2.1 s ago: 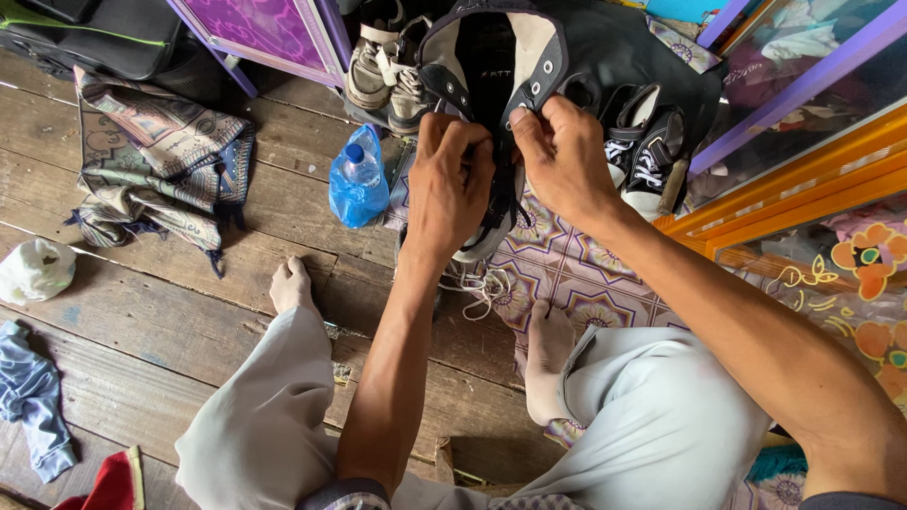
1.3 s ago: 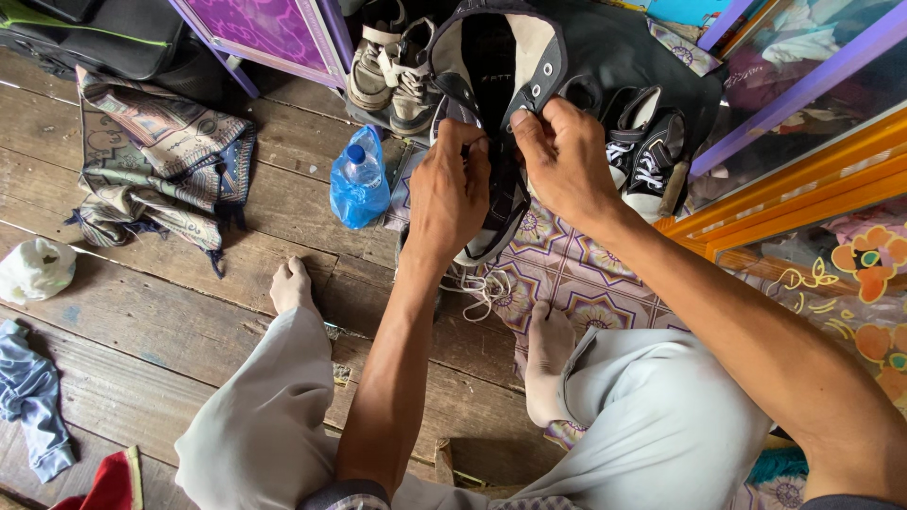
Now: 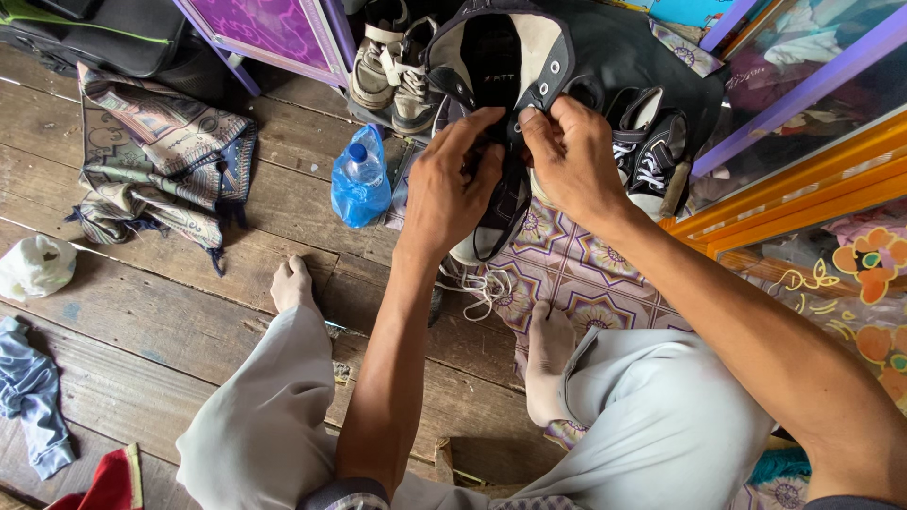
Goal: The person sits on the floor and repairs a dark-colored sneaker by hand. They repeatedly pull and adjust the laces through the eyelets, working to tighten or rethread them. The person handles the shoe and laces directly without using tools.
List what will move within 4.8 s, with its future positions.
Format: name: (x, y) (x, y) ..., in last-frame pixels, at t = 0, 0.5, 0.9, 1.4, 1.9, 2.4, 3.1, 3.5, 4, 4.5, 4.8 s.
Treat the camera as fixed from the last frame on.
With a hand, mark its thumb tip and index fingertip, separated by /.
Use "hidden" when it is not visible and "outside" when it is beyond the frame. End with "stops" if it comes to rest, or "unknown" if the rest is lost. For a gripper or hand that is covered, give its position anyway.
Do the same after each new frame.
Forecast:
left hand: (494, 150)/(492, 117) (500, 155)/(497, 128) (497, 157)/(494, 128) (500, 152)/(498, 135) (497, 151)/(496, 136) (494, 144)/(491, 131) (498, 150)/(496, 133) (501, 150)/(499, 136) (500, 147)/(494, 136) (495, 144)/(491, 130) (502, 149)/(501, 134)

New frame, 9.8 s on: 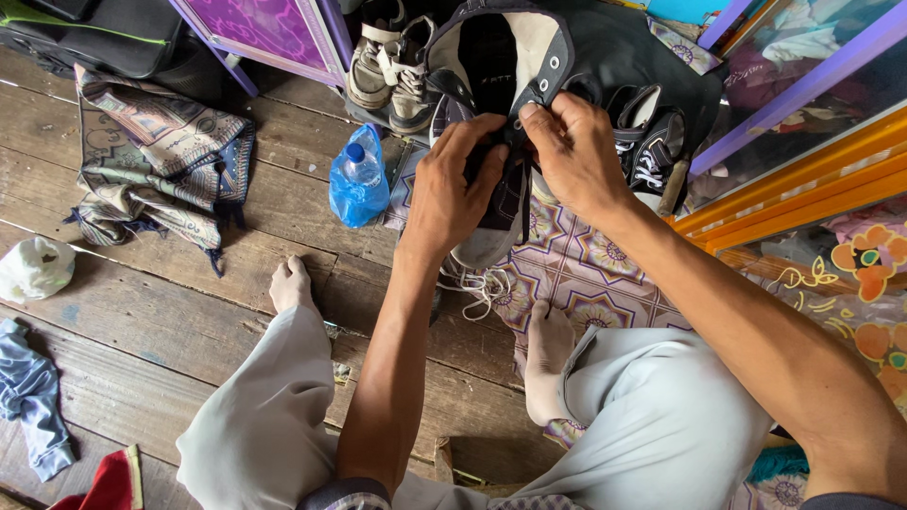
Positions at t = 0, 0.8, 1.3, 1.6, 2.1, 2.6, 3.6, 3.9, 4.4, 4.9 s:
black shoelace: (524, 190) (526, 189) (526, 188) (513, 182) (494, 176) (499, 177) (486, 172) stops
left hand: (498, 152)/(495, 124) (501, 153)/(497, 131) (498, 151)/(497, 137) (499, 152)/(492, 132) (454, 126)/(455, 114) (486, 135)/(455, 125) (467, 127)/(468, 134) stops
right hand: (523, 108)/(534, 140) (523, 109)/(530, 137) (523, 107)/(532, 139) (523, 109)/(526, 135) (532, 100)/(532, 121) (528, 100)/(537, 121) (493, 144)/(512, 122) (497, 151)/(502, 140) (497, 151)/(503, 141) (500, 152)/(510, 143)

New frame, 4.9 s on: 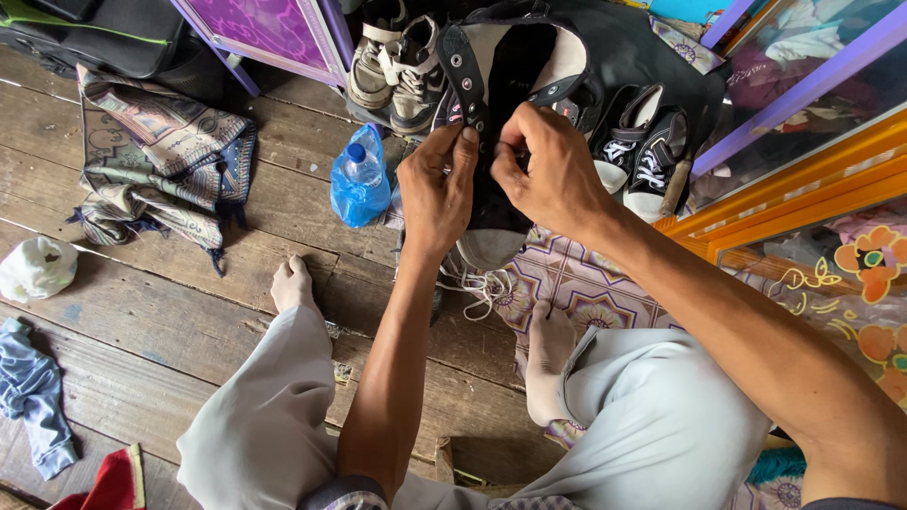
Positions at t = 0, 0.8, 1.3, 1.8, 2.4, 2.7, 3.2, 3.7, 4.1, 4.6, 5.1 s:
black shoelace: (488, 178) (498, 197) (503, 202) (503, 203) (499, 202) (498, 202) (498, 203) (498, 203) (498, 203) (498, 206) (488, 205)

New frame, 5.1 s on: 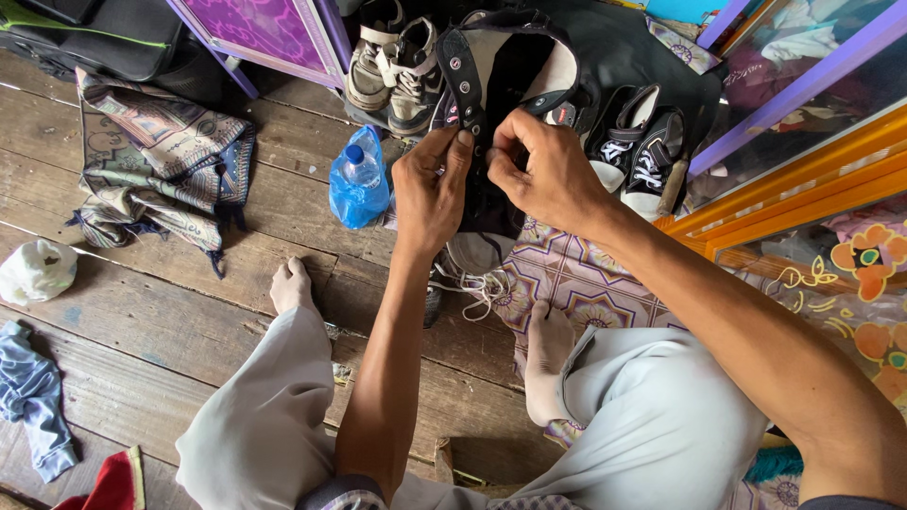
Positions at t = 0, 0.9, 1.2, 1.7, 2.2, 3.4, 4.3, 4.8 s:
black shoelace: (485, 205) (477, 206) (475, 206) (474, 203) (481, 196) (489, 196) (497, 198) (503, 203)

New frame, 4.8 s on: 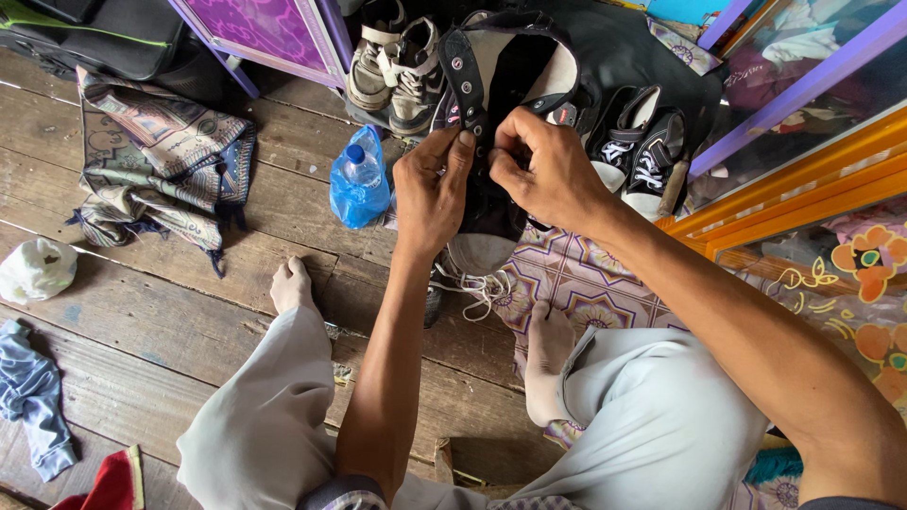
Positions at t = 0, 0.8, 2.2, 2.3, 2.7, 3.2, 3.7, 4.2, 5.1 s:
black high-top sneaker: (496, 133) (496, 134) (496, 133) (496, 133) (495, 132) (492, 132) (485, 130) (481, 118) (489, 117)
black shoelace: (505, 203) (520, 214) (527, 218) (527, 218) (526, 217) (522, 213) (513, 202) (493, 176) (496, 170)
left hand: (468, 133)/(469, 140) (469, 132)/(468, 145) (469, 133)/(471, 141) (469, 133)/(471, 142) (469, 133)/(470, 139) (465, 131)/(468, 139) (453, 126)/(457, 136) (445, 121)/(435, 114) (477, 148)/(478, 125)
right hand: (495, 156)/(504, 152) (494, 157)/(503, 153) (491, 157)/(500, 154) (495, 157)/(504, 154) (493, 157)/(498, 152) (495, 146)/(502, 160) (496, 144)/(534, 156) (516, 120)/(539, 145) (512, 115)/(538, 145)

